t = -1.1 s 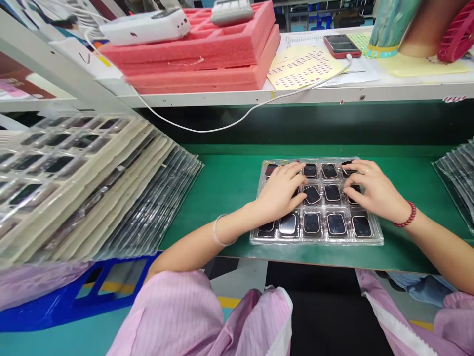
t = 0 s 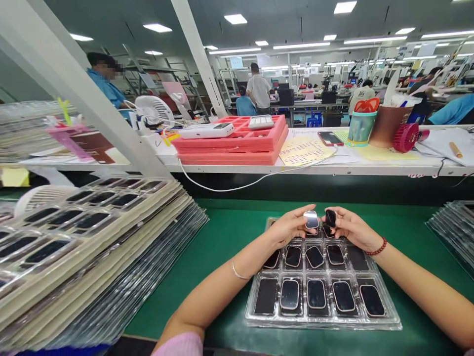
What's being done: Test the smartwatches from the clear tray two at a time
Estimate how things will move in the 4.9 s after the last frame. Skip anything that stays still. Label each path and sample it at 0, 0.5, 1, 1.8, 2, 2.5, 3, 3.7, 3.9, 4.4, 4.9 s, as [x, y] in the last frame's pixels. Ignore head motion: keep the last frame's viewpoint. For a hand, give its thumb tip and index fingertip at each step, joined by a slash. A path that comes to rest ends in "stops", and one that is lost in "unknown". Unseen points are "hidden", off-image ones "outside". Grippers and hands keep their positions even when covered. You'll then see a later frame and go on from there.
black-screen smartwatch with metal rim: [330, 218] [326, 223] [336, 227] [332, 227] stops
left hand: [312, 219]/[315, 207] [314, 223]/[316, 212] [313, 224]/[318, 222] [314, 231]/[316, 223] [314, 231]/[316, 223] [315, 229]/[318, 224] [313, 230]/[315, 221] [313, 221]/[315, 221] [317, 229]/[316, 215] [313, 233]/[316, 219] [312, 230]/[316, 222]
right hand: [332, 223]/[326, 212] [328, 227]/[320, 216] [330, 224]/[325, 224] [327, 231]/[323, 225] [328, 232]/[323, 225] [327, 228]/[323, 226] [330, 231]/[321, 223] [328, 226]/[318, 224] [326, 232]/[319, 219] [329, 237]/[319, 221] [328, 233]/[320, 225]

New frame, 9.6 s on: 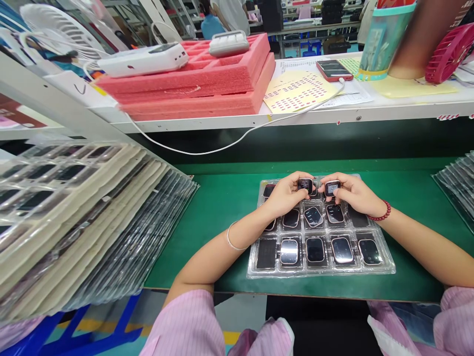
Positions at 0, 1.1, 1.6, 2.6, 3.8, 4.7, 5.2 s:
right hand: [331, 193]/[321, 184] [331, 183]/[321, 170] [332, 188]/[322, 175] [332, 190]/[322, 176] [329, 190]/[321, 180] stops

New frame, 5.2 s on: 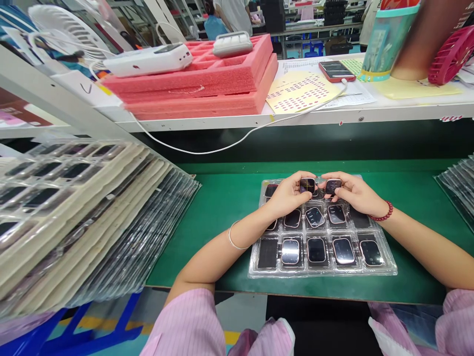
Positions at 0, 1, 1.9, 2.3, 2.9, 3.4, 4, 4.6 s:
left hand: [314, 196]/[316, 179] [306, 198]/[316, 176] [313, 196]/[317, 176] [316, 194]/[316, 183] [317, 189]/[315, 186] [313, 184]/[318, 179] [315, 196]/[318, 181] [317, 195]/[317, 182]
right hand: [331, 193]/[320, 178] [333, 197]/[321, 177] [330, 195]/[321, 182] [330, 194]/[320, 183] [330, 190]/[320, 184] [330, 193]/[328, 191] [331, 195]/[326, 183] [332, 195]/[326, 185]

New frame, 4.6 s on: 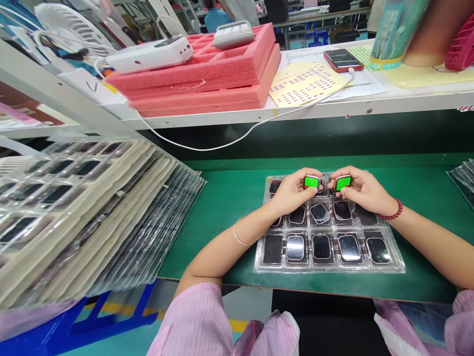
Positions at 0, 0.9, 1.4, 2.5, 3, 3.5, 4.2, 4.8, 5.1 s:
black-screen smartwatch with metal rim: [312, 183] [313, 181] [312, 181] [309, 167] [316, 183] stops
black-screen smartwatch with metal rim: [343, 183] [340, 184] [338, 184] [349, 166] [343, 180] [342, 183] stops
left hand: [322, 191]/[322, 177] [319, 190]/[323, 173] [318, 191]/[321, 176] [304, 161]/[318, 170] [321, 192]/[324, 174] stops
right hand: [337, 191]/[332, 181] [336, 194]/[327, 178] [338, 195]/[326, 178] [359, 158]/[338, 169] [336, 192]/[332, 177] [337, 192]/[331, 179] stops

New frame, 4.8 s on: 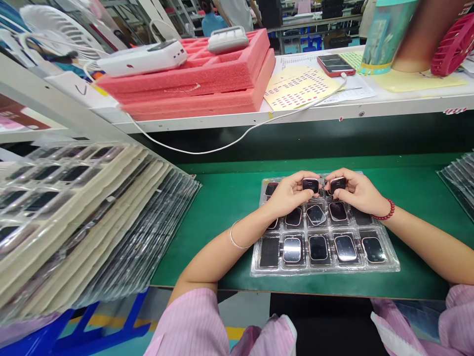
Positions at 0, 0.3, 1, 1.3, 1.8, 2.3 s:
black-screen smartwatch with metal rim: [310, 185] [312, 186] [314, 194] [341, 309] [310, 173] [308, 174]
black-screen smartwatch with metal rim: [338, 185] [338, 186] [338, 186] [335, 182] [377, 297] [342, 198]
left hand: [318, 191]/[320, 181] [316, 191]/[321, 178] [312, 215]/[327, 186] outside/[417, 348] [314, 186]/[315, 161] [315, 182]/[315, 165]
right hand: [332, 192]/[326, 183] [333, 194]/[327, 184] [333, 194]/[326, 180] [338, 177]/[326, 170] unknown

